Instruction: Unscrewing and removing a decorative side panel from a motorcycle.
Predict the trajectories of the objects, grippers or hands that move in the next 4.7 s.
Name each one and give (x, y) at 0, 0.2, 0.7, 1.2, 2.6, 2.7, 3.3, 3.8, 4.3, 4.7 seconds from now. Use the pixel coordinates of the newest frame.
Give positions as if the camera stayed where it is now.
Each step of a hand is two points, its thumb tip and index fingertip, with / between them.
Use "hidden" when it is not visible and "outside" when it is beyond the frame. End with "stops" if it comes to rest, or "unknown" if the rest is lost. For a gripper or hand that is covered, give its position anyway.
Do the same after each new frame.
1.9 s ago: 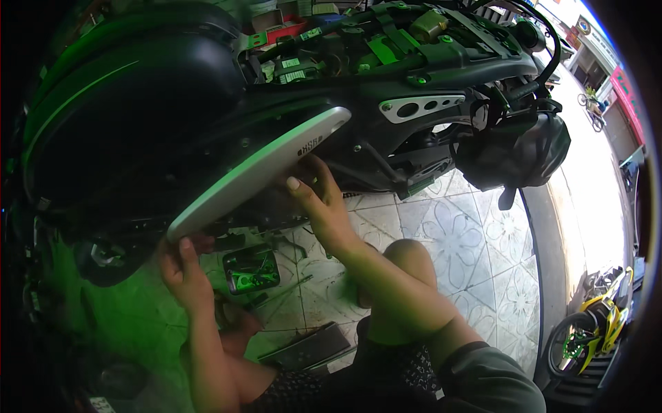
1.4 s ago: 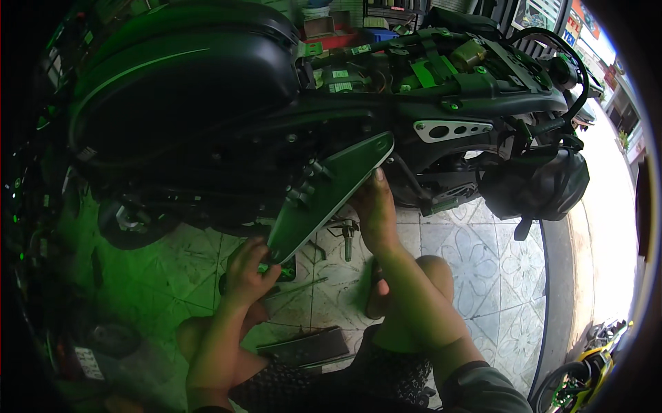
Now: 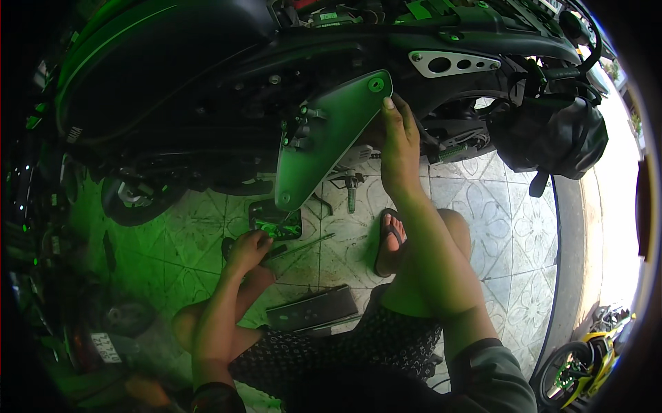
chrome T-handle socket wrench: (300, 247) (300, 247) (300, 247) (300, 247) (300, 247) (300, 247) (317, 250) (295, 294) (326, 183) (336, 178)
left hand: (271, 240)/(266, 239) (274, 242)/(269, 241) (274, 245)/(268, 242) (281, 237)/(276, 232) (276, 252)/(272, 251) (275, 257)/(273, 256) (304, 267)/(301, 263) (277, 336)/(283, 304) (349, 270)/(324, 219) (368, 244)/(340, 205)
right hand: (390, 102)/(384, 93) (396, 102)/(386, 95) (398, 102)/(395, 95) (351, 22)/(356, 7) outside unknown

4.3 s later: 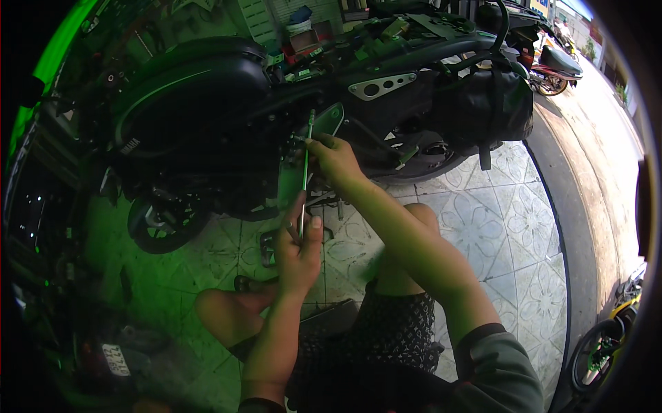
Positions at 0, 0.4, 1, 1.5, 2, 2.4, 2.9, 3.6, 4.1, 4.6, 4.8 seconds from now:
chrome T-handle socket wrench: (306, 176) (313, 174) (305, 166) (295, 163) (316, 159) (326, 175) (308, 183) (312, 179) (323, 176) (313, 184) (312, 186)
left hand: (321, 220)/(305, 196) (334, 207)/(314, 186) (322, 210)/(315, 196) (348, 208)/(343, 197) (333, 213)/(332, 202) (320, 202)/(339, 198) (333, 219)/(311, 212) (342, 227)/(335, 226) (321, 239)/(326, 235) (322, 234)/(345, 249) (323, 232)/(330, 235)
right hand: (309, 139)/(304, 138) (309, 134)/(304, 135) (334, 188)/(322, 164) (302, 227)/(304, 217) (284, 247)/(300, 229) (326, 165)/(326, 184) (303, 172)/(304, 195) (310, 164)/(307, 186) (316, 165)/(314, 183) stops

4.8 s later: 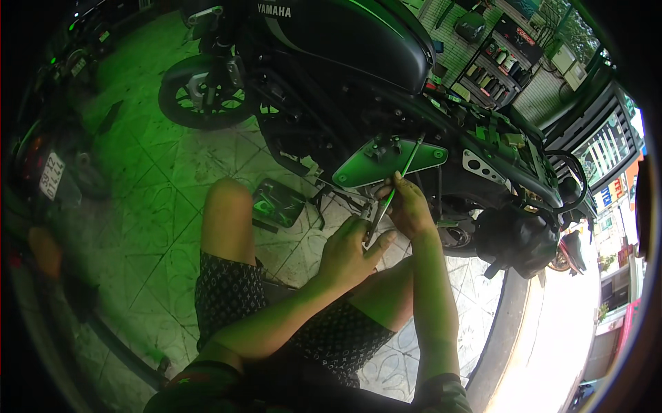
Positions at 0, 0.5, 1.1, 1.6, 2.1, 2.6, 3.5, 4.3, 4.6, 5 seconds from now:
chrome T-handle socket wrench: (394, 190) (394, 184) (395, 178) (395, 182) (392, 188) (405, 193) (409, 194) (394, 195) (371, 206) (232, 181)
left hand: (387, 232)/(373, 235) (375, 233)/(365, 213) (371, 222)/(364, 222) (361, 218)/(367, 233) (318, 247)/(320, 264) (368, 171)/(364, 189) (409, 198)/(408, 218) (399, 205)/(390, 222) (365, 220)/(351, 226) (230, 177)/(224, 185)
right hand: (398, 173)/(386, 181) (399, 171)/(387, 178) (397, 166)/(385, 174) (396, 165)/(381, 177) (404, 174)/(390, 178) (410, 169)/(400, 173) (413, 167)/(406, 171) (426, 146)/(433, 144) (416, 147)/(418, 148) (316, 188)/(319, 186)

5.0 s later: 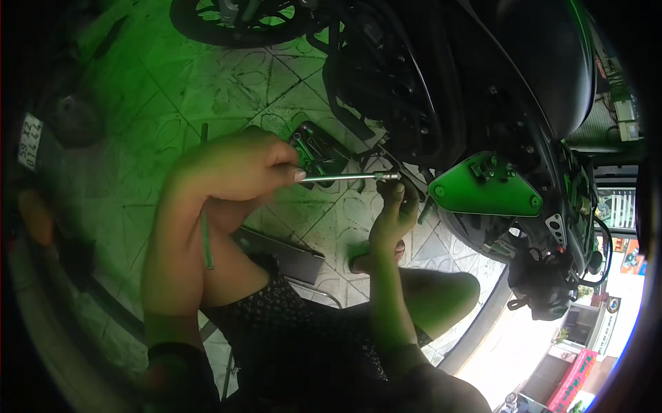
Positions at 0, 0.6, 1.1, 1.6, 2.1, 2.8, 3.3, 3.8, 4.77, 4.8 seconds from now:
chrome T-handle socket wrench: (305, 180) (311, 151) (483, 219) (491, 205) (531, 226) (505, 223) (498, 214) (519, 244) (484, 203) (482, 203)
left hand: (306, 178)/(288, 181) (314, 161)/(299, 160) (466, 259)/(475, 237) (479, 273)/(485, 227) (491, 265)/(487, 260) (457, 298)/(440, 272) (427, 321)/(429, 292) (477, 305)/(492, 296) (551, 199)/(521, 189) (544, 187)/(517, 177)
right hand: (401, 187)/(401, 181) (352, 170)/(344, 164) (513, 173)/(503, 156) (518, 173)/(505, 154) (469, 303)/(460, 261) (507, 217)/(481, 234) (505, 204)/(482, 221) (518, 216)/(494, 228) (489, 203)/(462, 210) (487, 202)/(460, 210)

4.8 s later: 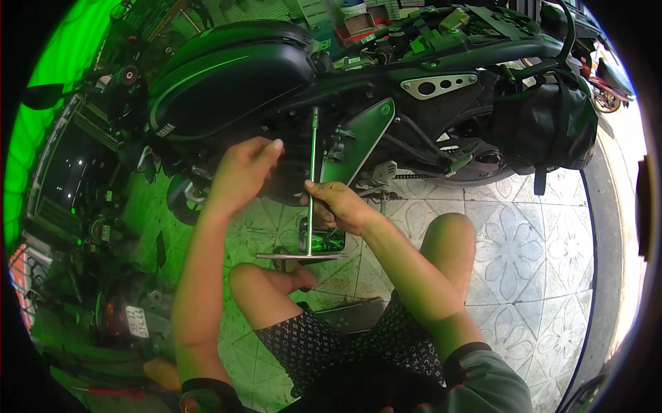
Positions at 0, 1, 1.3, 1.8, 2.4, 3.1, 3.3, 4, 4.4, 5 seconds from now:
chrome T-handle socket wrench: (311, 184) (322, 208) (332, 259) (340, 256) (287, 200) (286, 182) (278, 187) (276, 246) (275, 185) (268, 188)
left hand: (277, 143)/(277, 159) (317, 126)/(316, 138) (286, 205)/(293, 209) (310, 246)/(315, 249) (301, 254)/(290, 235) (285, 226)/(280, 215) (285, 221)/(273, 205) (261, 219)/(299, 210) (271, 242)/(295, 248) (205, 289)/(246, 306)
right hand: (308, 182)/(301, 205) (316, 211)/(326, 235) (327, 265)/(347, 272) (334, 259)/(353, 267) (282, 190)/(286, 208) (276, 172)/(276, 186) (282, 184)/(286, 172) (223, 196)/(251, 195) (264, 193)/(267, 218) (256, 195)/(253, 219)

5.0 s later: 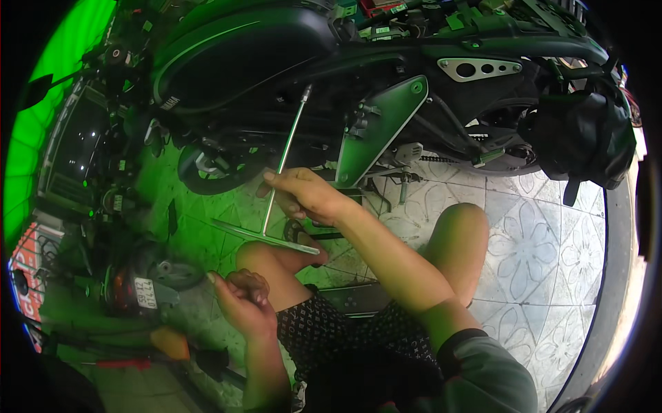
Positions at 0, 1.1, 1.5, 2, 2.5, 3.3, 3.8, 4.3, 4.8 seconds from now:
chrome T-handle socket wrench: (281, 165) (325, 165) (334, 165) (324, 158) (334, 152) (330, 224) (345, 227) (358, 235) (355, 248)
left hand: (210, 274)/(252, 293) (315, 95)/(312, 106) (313, 83)/(316, 97) (313, 86)/(321, 93) (311, 86)/(320, 96) (342, 234)/(346, 240) (352, 224)/(359, 228) (353, 224)/(367, 226) (359, 237)/(365, 240)
right hand: (268, 173)/(264, 198) (310, 169)/(313, 195) (311, 167)/(319, 197) (321, 171)/(333, 197) (319, 183)/(332, 206) (357, 242)/(372, 244) (368, 240)/(384, 242) (370, 248)/(375, 249) (381, 239)/(390, 239)

